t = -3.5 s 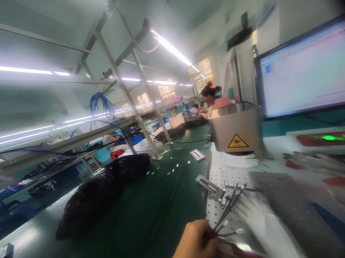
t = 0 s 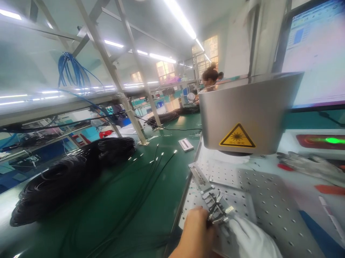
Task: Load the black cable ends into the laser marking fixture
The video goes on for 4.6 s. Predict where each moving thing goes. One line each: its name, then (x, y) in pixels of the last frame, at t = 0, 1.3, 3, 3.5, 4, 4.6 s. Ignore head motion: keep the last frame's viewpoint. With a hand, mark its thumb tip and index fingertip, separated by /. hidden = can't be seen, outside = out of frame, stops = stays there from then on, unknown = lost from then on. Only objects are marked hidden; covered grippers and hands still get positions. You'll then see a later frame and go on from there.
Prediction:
bunch of black cables with metal ends: (215, 211) (215, 208) (211, 206) (212, 203) (214, 205) (208, 207)
left hand: (211, 227)/(211, 230) (213, 223)/(214, 228) (196, 222)/(198, 221) (210, 221)/(203, 222) (210, 218)/(207, 223) (200, 202)/(201, 202)
right hand: (247, 235)/(229, 220) (232, 217)/(231, 212) unknown

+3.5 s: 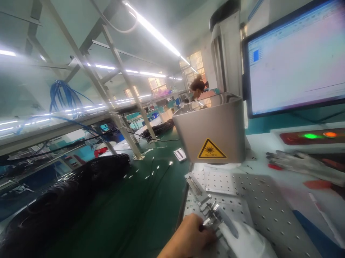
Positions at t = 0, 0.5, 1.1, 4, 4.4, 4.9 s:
bunch of black cables with metal ends: (210, 216) (214, 217) (208, 221) (203, 224) (203, 224) (210, 225)
left hand: (210, 236)/(203, 240) (210, 234)/(207, 240) (198, 216)/(199, 216) (192, 221)/(193, 233) (192, 223)/(193, 233) (204, 222)/(200, 224)

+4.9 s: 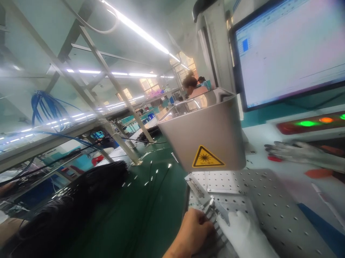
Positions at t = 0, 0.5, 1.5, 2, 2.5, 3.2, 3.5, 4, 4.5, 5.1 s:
bunch of black cables with metal ends: (214, 229) (207, 227) (213, 229) (216, 231) (207, 236) (213, 232) stops
left hand: (208, 227)/(204, 231) (194, 212)/(197, 218) (200, 225)/(205, 231) (201, 222)/(205, 227) (184, 220)/(187, 224) (198, 218)/(200, 218) (198, 232)/(202, 219) (202, 217)/(204, 222) (201, 215)/(202, 224) (200, 215)/(202, 221)
right hand: (224, 213)/(226, 221) (221, 211)/(224, 214) (223, 213)/(225, 218) (220, 212)/(224, 217) (218, 207)/(220, 211) (218, 209)/(223, 215) (219, 208)/(223, 212) (232, 216)/(215, 211) (226, 215)/(216, 210) (217, 206)/(218, 208)

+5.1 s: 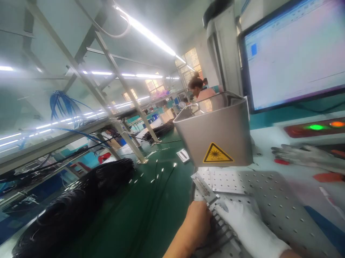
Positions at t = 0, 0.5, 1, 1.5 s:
left hand: (206, 212)/(208, 218) (212, 225)/(214, 214) (192, 179)/(194, 175) (206, 181)/(200, 167)
right hand: (223, 205)/(223, 207) (229, 209)/(221, 207) (242, 211)/(216, 196) unknown

